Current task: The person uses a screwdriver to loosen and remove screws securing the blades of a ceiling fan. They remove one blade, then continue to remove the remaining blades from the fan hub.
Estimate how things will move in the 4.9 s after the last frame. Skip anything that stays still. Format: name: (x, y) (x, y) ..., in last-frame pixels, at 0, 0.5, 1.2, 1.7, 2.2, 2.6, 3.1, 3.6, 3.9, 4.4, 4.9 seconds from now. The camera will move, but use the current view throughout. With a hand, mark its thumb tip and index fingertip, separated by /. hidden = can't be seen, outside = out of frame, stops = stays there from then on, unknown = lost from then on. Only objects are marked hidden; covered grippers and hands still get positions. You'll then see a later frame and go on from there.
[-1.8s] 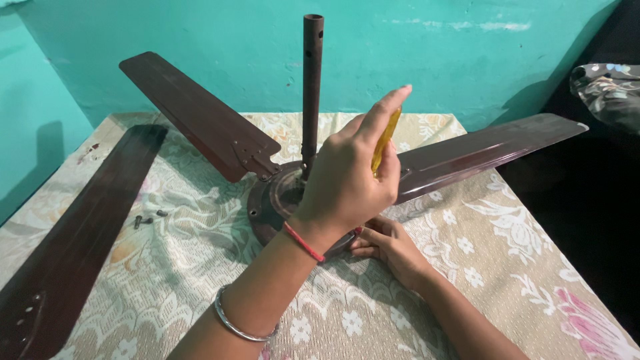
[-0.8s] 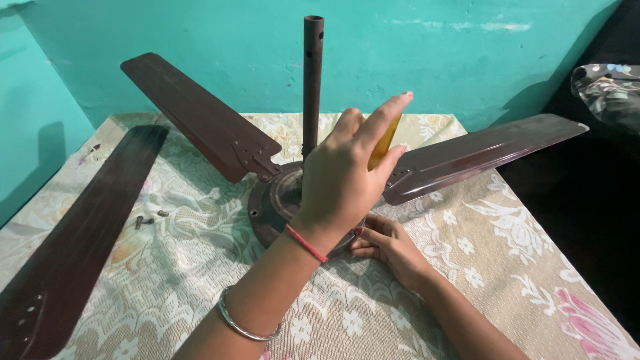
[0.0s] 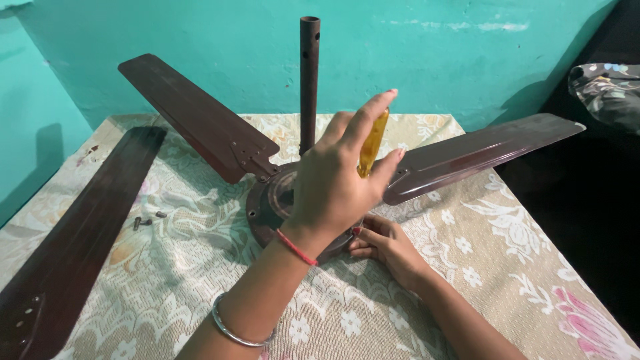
left hand: (393, 151)/(388, 90) (386, 148)/(385, 91) (399, 152)/(400, 101) (403, 153)/(405, 105) (398, 154)/(401, 105) (397, 154)/(393, 104) (391, 149)/(396, 100) (394, 154)/(394, 101) (398, 148)/(396, 98) (393, 157)/(389, 106) (379, 157)/(377, 102)

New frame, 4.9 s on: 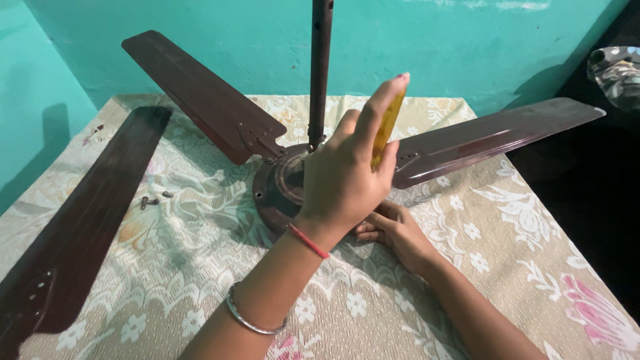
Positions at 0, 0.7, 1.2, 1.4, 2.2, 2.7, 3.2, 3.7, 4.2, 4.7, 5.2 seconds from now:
yellow-handled screwdriver: (381, 144) (358, 206) (347, 194) (342, 191) (345, 199) (341, 197) (292, 170) (161, 160) (128, 179) (123, 175) (198, 158)
small dark screw: hidden hidden hidden hidden hidden hidden hidden (184, 169) (149, 191) (146, 195) (143, 198)
small metal washer: hidden hidden hidden hidden hidden hidden hidden hidden (173, 186) (160, 186) (160, 186)
left hand: (392, 140)/(394, 81) (364, 210)/(367, 201) (358, 196)/(357, 186) (358, 191)/(355, 182) (361, 198)/(355, 203) (357, 193)/(350, 201) (314, 176)/(307, 187) (182, 164)/(178, 161) (140, 183)/(134, 181) (136, 174)/(130, 179) (204, 164)/(193, 146)
right hand: (365, 210)/(357, 207) (376, 209)/(361, 208) (383, 209)/(387, 223) (365, 215)/(372, 190) (360, 224)/(376, 189) (363, 214)/(363, 202) (350, 223)/(347, 211) (242, 215)/(235, 203) (175, 189)/(170, 184) (177, 181)/(174, 173) (361, 182)/(342, 169)

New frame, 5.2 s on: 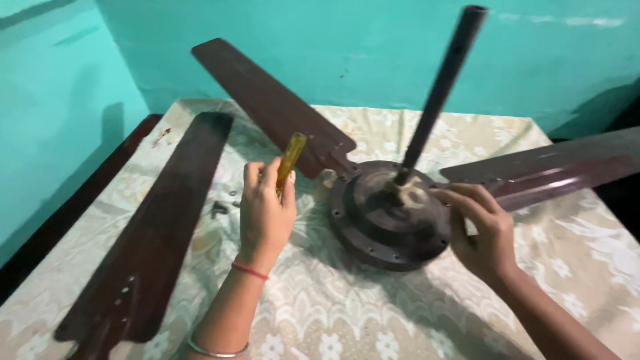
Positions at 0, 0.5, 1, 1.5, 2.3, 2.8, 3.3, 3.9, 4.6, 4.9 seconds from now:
yellow-handled screwdriver: (286, 170) (382, 183) (484, 156) (497, 154) (499, 155) (504, 154) (525, 144) (539, 144) (526, 143) (507, 137)
brown ceiling fan with downrod: (392, 206) (387, 212) (365, 200) (377, 199) (376, 199) (379, 198) (379, 197) (385, 201) (381, 198) (379, 196)
left hand: (292, 176)/(282, 158) (399, 196)/(386, 178) (495, 164)/(491, 99) (511, 160)/(524, 100) (517, 155)/(536, 93) (525, 156)/(542, 94) (530, 146)/(570, 95) (547, 153)/(580, 97) (540, 147)/(580, 79) (521, 146)/(547, 81)
right hand: (452, 204)/(433, 190) (479, 216)/(451, 186) (470, 236)/(455, 204) (462, 259)/(456, 195) (460, 258)/(458, 202) (463, 261)/(456, 201) (469, 272)/(453, 209) (480, 270)/(456, 212) (472, 265)/(456, 203) (471, 266)/(455, 195)

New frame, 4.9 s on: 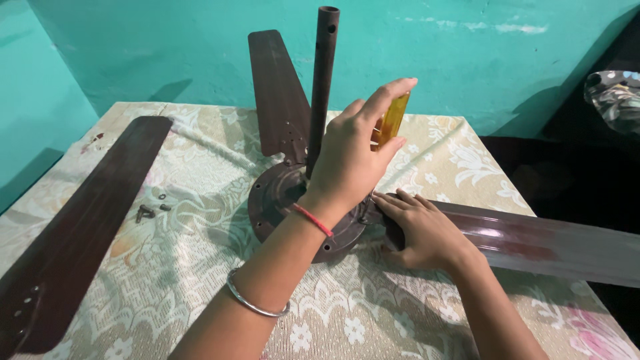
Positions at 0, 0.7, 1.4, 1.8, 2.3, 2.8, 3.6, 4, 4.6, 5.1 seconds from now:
left hand: (405, 140)/(411, 79) (413, 138)/(419, 77) (415, 143)/(421, 79) (402, 141)/(413, 78) (405, 141)/(414, 85) (413, 142)/(415, 79) (407, 143)/(417, 81) (413, 143)/(421, 77) (412, 143)/(421, 79) (411, 145)/(426, 79)

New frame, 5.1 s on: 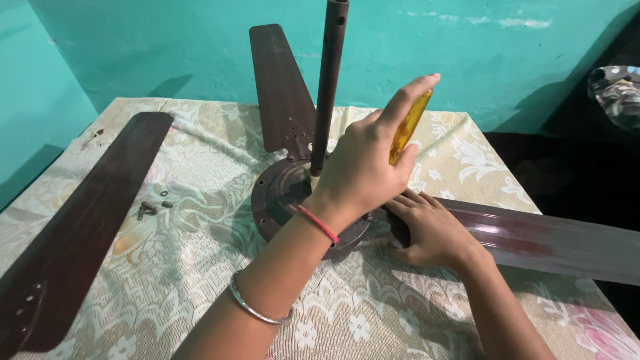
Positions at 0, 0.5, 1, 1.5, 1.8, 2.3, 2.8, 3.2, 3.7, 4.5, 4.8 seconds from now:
yellow-handled screwdriver: (402, 138) (408, 137) (400, 134) (400, 133) (399, 132) (404, 133) (420, 134) (412, 130) (409, 131) (402, 132) (404, 132)
left hand: (416, 143)/(433, 75) (423, 146)/(433, 79) (420, 140)/(428, 73) (413, 138)/(429, 73) (420, 140)/(429, 74) (414, 135)/(431, 74) (433, 141)/(447, 82) (425, 134)/(437, 74) (419, 132)/(436, 69) (411, 138)/(433, 73) (426, 145)/(432, 78)
right hand: (395, 255)/(379, 195) (393, 254)/(379, 193) (394, 257)/(379, 192) (394, 255)/(379, 193) (390, 255)/(376, 190) (392, 257)/(379, 197) (394, 254)/(384, 208) (393, 255)/(380, 197) (395, 255)/(382, 198) (386, 254)/(377, 194) (390, 256)/(377, 190)

